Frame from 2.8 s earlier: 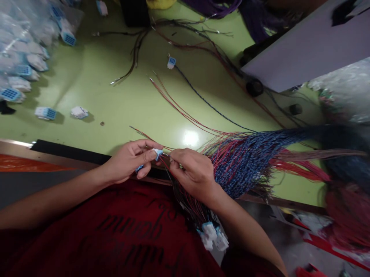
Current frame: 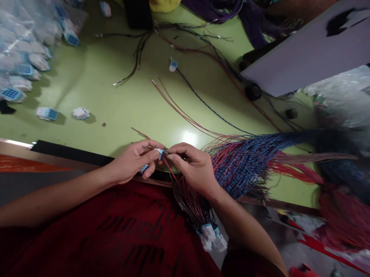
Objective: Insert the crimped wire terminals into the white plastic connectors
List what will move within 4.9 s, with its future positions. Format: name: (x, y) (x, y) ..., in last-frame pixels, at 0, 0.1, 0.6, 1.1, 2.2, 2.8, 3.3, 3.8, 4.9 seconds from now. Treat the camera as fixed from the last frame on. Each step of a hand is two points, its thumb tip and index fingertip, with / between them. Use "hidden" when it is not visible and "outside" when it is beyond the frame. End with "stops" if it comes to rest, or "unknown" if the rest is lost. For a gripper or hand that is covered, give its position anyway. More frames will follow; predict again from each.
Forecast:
left hand: (162, 152)/(162, 151) (163, 152)/(163, 151) (164, 153)/(163, 151) (167, 159)/(165, 155) (168, 157)/(164, 154) (165, 155)/(163, 152) stops
right hand: (169, 154)/(167, 155) (169, 154)/(168, 157) (174, 156)/(173, 162) (174, 156)/(171, 163) (168, 157)/(163, 162) (170, 155)/(166, 160) (169, 155)/(165, 157) (169, 154)/(164, 160) (167, 155)/(166, 161)

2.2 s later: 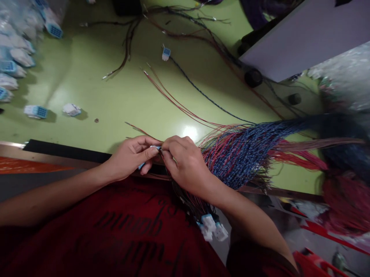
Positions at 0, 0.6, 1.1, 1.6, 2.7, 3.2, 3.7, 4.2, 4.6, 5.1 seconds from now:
right hand: (164, 149)/(160, 155) (166, 147)/(162, 152) (165, 147)/(161, 149) (165, 147)/(160, 153) (163, 147)/(162, 154) (166, 147)/(167, 153) (167, 149)/(168, 155) (163, 151)/(164, 158) (164, 150)/(164, 155) (175, 150)/(175, 156)

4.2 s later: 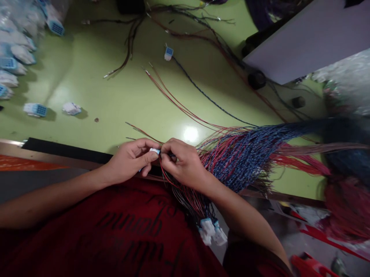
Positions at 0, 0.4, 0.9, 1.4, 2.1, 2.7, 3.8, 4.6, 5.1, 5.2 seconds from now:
white and blue plastic connector: (155, 152) (155, 151) (160, 151) (179, 211) hidden hidden hidden hidden hidden hidden
white and blue plastic connector: (142, 168) (142, 168) (138, 166) (119, 142) (119, 156) (129, 163) (136, 164) (138, 163) stops
bunch of red and dark crimped wires: (164, 169) (165, 169) (168, 171) (174, 193) hidden hidden hidden hidden hidden hidden
thin dark crimped wire: hidden hidden hidden hidden (150, 163) (145, 168) (150, 165) stops
left hand: (160, 155)/(159, 150) (161, 154)/(160, 150) (157, 149)/(159, 144) (120, 145)/(117, 135) (123, 162)/(123, 148) (131, 167)/(135, 153) (137, 165)/(139, 155) (140, 164)/(142, 156) stops
right hand: (163, 153)/(164, 160) (164, 151)/(164, 157) (176, 152)/(175, 158) (172, 183)/(173, 187) (153, 173)/(152, 178) (148, 168)/(148, 172) (155, 164)/(154, 169) (153, 163)/(152, 171) (151, 162)/(149, 170) (149, 162)/(146, 170)

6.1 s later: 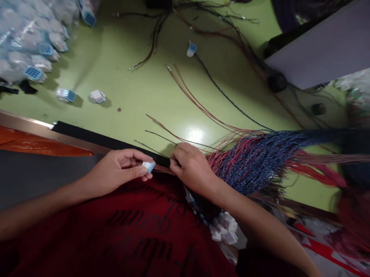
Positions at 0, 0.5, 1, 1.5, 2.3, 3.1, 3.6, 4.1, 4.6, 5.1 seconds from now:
white and blue plastic connector: (149, 166) (157, 154) (157, 150) (156, 151) (157, 152) (156, 152) (157, 150) (156, 156) (164, 146) (164, 145)
thin dark crimped wire: (164, 170) (170, 164) (170, 160) hidden hidden hidden hidden (169, 168) hidden hidden
thin dark crimped wire: (151, 149) (168, 153) (169, 153) (167, 156) (165, 157) (165, 157) (164, 153) (171, 164) hidden hidden
thin black crimped wire: (162, 137) (162, 137) (162, 137) (162, 137) (162, 137) (162, 137) (162, 137) (162, 142) (175, 149) (174, 149)
left hand: (150, 168)/(153, 163) (158, 155)/(159, 149) (157, 151)/(160, 145) (158, 153)/(160, 145) (158, 153)/(161, 147) (157, 152)/(159, 146) (157, 151)/(160, 145) (157, 156)/(160, 152) (165, 146)/(166, 142) (166, 145)/(166, 141)
right hand: (177, 157)/(174, 163) (170, 154)/(171, 159) (174, 151)/(172, 156) (172, 155)/(171, 162) (170, 156)/(166, 162) (166, 155)/(163, 159) (164, 153)/(163, 159) (181, 146)/(178, 150) (176, 146)/(174, 148) (179, 146)/(176, 152)

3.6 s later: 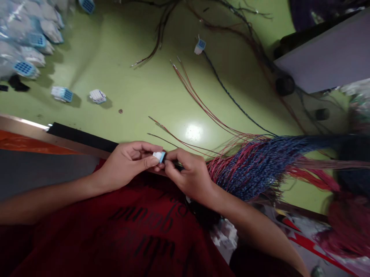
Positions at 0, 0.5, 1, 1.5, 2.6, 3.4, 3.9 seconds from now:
white and blue plastic connector: (159, 157) (158, 164) (167, 153) stops
thin dark crimped wire: (166, 159) (173, 171) hidden hidden hidden hidden hidden
thin black crimped wire: (165, 141) (164, 145) (178, 155) (178, 155) (175, 156) stops
left hand: (159, 159)/(162, 152) (160, 164)/(162, 159) (168, 153)/(169, 149) (170, 153)/(168, 147) (172, 155)/(171, 150) (171, 155)/(171, 150) (168, 152)/(169, 147)
right hand: (167, 160)/(165, 167) (184, 151)/(180, 155) (180, 154)/(177, 156) (183, 154)/(179, 160) (176, 158)/(171, 162) stops

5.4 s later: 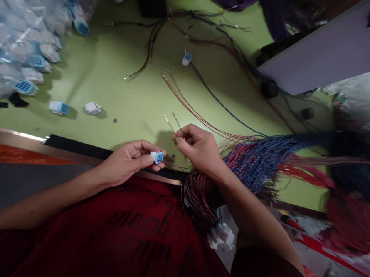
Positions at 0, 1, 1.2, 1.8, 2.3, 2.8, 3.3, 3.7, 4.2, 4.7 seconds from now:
pair of red and brown crimped wires: (177, 132) (176, 159) (178, 159) (177, 158) (175, 158) (175, 159) (173, 159) (172, 158) (175, 157) (177, 160)
left hand: (159, 158)/(158, 152) (159, 157)/(162, 152) (159, 158)/(162, 152) (160, 158)/(162, 152) (163, 159)/(165, 152) stops
right hand: (178, 141)/(177, 142) (173, 159)/(166, 159) (174, 155)/(170, 161) (171, 157)/(168, 166) (171, 159)/(171, 166) (171, 158)/(170, 167) (166, 158)/(167, 164) (166, 158)/(168, 162) (176, 152)/(174, 155) (177, 155)/(175, 160)

